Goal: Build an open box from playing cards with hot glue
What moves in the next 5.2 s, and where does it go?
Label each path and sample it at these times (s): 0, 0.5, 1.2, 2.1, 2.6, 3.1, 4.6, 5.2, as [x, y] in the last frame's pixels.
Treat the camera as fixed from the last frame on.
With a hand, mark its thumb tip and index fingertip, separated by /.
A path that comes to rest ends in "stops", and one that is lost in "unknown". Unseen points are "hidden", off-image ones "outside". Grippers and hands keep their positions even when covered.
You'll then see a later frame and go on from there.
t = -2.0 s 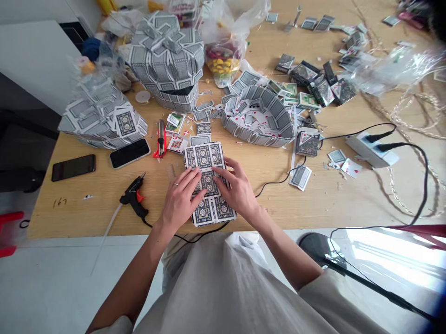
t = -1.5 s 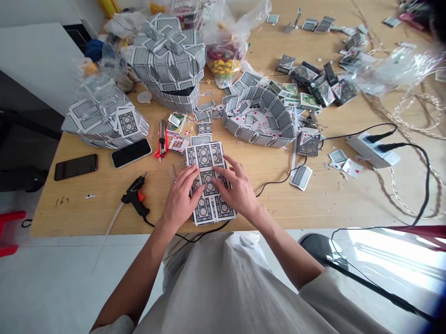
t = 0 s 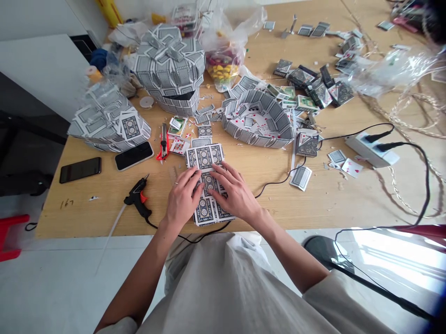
black hot glue gun: [137, 196] [137, 196] [137, 196] [133, 195] [105, 206] [102, 210] [109, 212] [158, 206]
ten of spades playing card: hidden hidden hidden hidden hidden [132, 136] [136, 158] [222, 204]
left hand: [203, 184]/[204, 170] [203, 184]/[207, 171] [204, 184]/[206, 170] [147, 203]/[142, 219] [132, 212]/[132, 210] [132, 213]/[131, 212] [134, 217]/[132, 209] [161, 215]/[173, 213]
right hand: [209, 191]/[206, 174] [209, 190]/[207, 171] [212, 184]/[211, 170] [212, 184]/[207, 179] [143, 142]/[132, 134] [139, 140]/[134, 136] [146, 159]/[145, 158] [222, 206]/[211, 198]

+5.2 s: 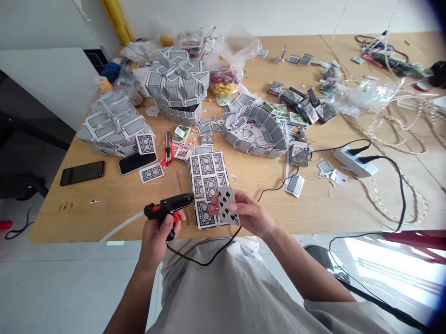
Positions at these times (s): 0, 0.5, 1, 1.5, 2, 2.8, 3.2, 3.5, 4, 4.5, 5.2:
black hot glue gun: [167, 207] [174, 206] [186, 212] [186, 211] [181, 210] [174, 207] [177, 216] [192, 227] [193, 227] [169, 218] [140, 203]
ten of spades playing card: [226, 205] [229, 201] [223, 212] [220, 214] [221, 215] [222, 211] [225, 202] [227, 200] [228, 200] [233, 198] [228, 214]
left hand: [169, 216]/[178, 215] [177, 215]/[186, 216] [191, 219]/[194, 225] [190, 219]/[194, 223] unknown
right hand: [227, 206]/[216, 201] [233, 212]/[222, 188] [228, 220]/[216, 205] [225, 222]/[212, 209] [226, 224]/[212, 210] [228, 221]/[213, 207] [233, 203]/[217, 195] [235, 200]/[219, 194] [236, 201]/[219, 193] [240, 201]/[225, 192] [217, 224]/[231, 216]

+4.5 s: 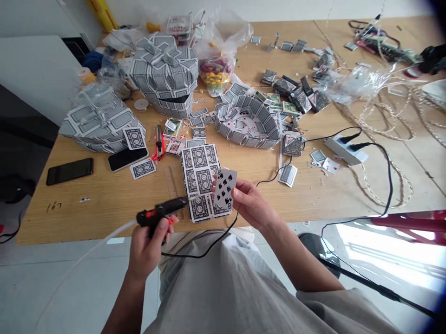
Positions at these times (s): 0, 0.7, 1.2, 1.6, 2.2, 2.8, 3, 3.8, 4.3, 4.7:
black hot glue gun: [160, 212] [132, 199] [131, 204] stops
ten of spades playing card: [224, 188] [221, 206] [216, 213] [213, 214] [212, 211] stops
left hand: [164, 215]/[173, 220] [129, 204]/[129, 224] [206, 215]/[205, 222] [204, 207]/[202, 216] [200, 204]/[199, 213] [199, 205]/[200, 213] [199, 205]/[199, 213] [201, 203]/[204, 196] [203, 206]/[207, 196] [204, 204]/[205, 193]
right hand: [231, 191]/[216, 183] [210, 216]/[224, 208] [208, 219]/[217, 214] [212, 216]/[214, 209] [221, 206]/[215, 198] [219, 201]/[219, 194] [218, 201]/[219, 194] [220, 200]/[214, 193] stops

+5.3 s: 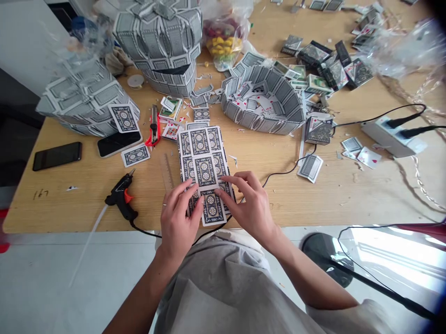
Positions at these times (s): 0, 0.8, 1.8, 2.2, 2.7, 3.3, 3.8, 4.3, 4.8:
black hot glue gun: [121, 195] [121, 195] [119, 193] [103, 224] [174, 232] [188, 226] [188, 225] [187, 224] [179, 227]
left hand: [201, 198]/[202, 185] [203, 202]/[206, 191] [132, 204]/[126, 213] [127, 236]/[123, 225] [179, 245]/[185, 243] [192, 239]/[195, 238] [193, 237]/[195, 237] [191, 236]/[192, 239] [184, 239]/[182, 248]
right hand: [220, 190]/[220, 179] [221, 206]/[214, 204] [215, 227]/[208, 220] [217, 224]/[207, 219] [220, 216]/[210, 213] stops

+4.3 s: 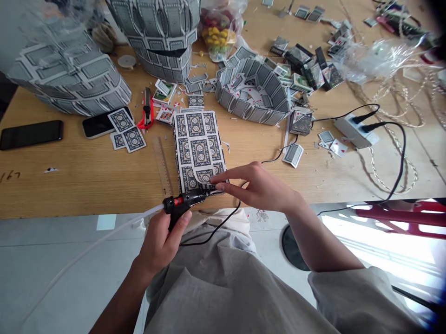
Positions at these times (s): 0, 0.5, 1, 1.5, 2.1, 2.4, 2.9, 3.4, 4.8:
black hot glue gun: [183, 200] [175, 203] [170, 203] [164, 205] [136, 205] [107, 195] [120, 179] [120, 175] [120, 175]
left hand: [187, 212]/[187, 218] [181, 214]/[177, 225] [174, 214]/[168, 231] [169, 215]/[167, 229] [144, 213]/[150, 217] [112, 198]/[124, 209] [121, 181]/[124, 204] [172, 188]/[175, 180] [191, 203]/[206, 189]
right hand: [216, 187]/[209, 187] [216, 187]/[208, 187] [216, 188]/[208, 186] [216, 189]/[208, 186] [211, 201]/[201, 196] [209, 198]/[203, 198] [209, 190]/[207, 191] [209, 189]/[206, 189] [213, 188]/[210, 190]

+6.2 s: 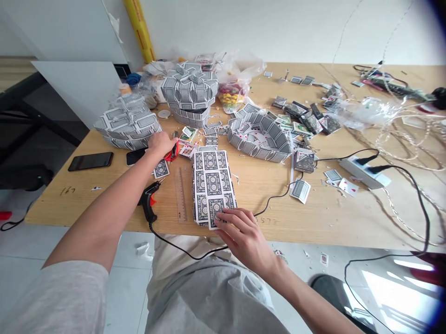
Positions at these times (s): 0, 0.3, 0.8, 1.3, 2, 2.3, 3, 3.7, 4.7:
red utility knife: [174, 147] [174, 146] [169, 118] [184, 203] hidden hidden hidden hidden hidden
left hand: [179, 140]/[168, 141] [182, 143]/[169, 142] [171, 120]/[167, 121] [192, 206]/[183, 210] [218, 221]/[210, 228] [221, 223]/[211, 230] [222, 223]/[211, 231] [221, 223]/[211, 231] [210, 220]/[205, 233]
right hand: [218, 230]/[213, 225] [217, 230]/[213, 225] [218, 230]/[214, 225] [229, 232]/[229, 231] [229, 221]/[225, 230] [229, 222]/[224, 229] [229, 222]/[225, 230] stops

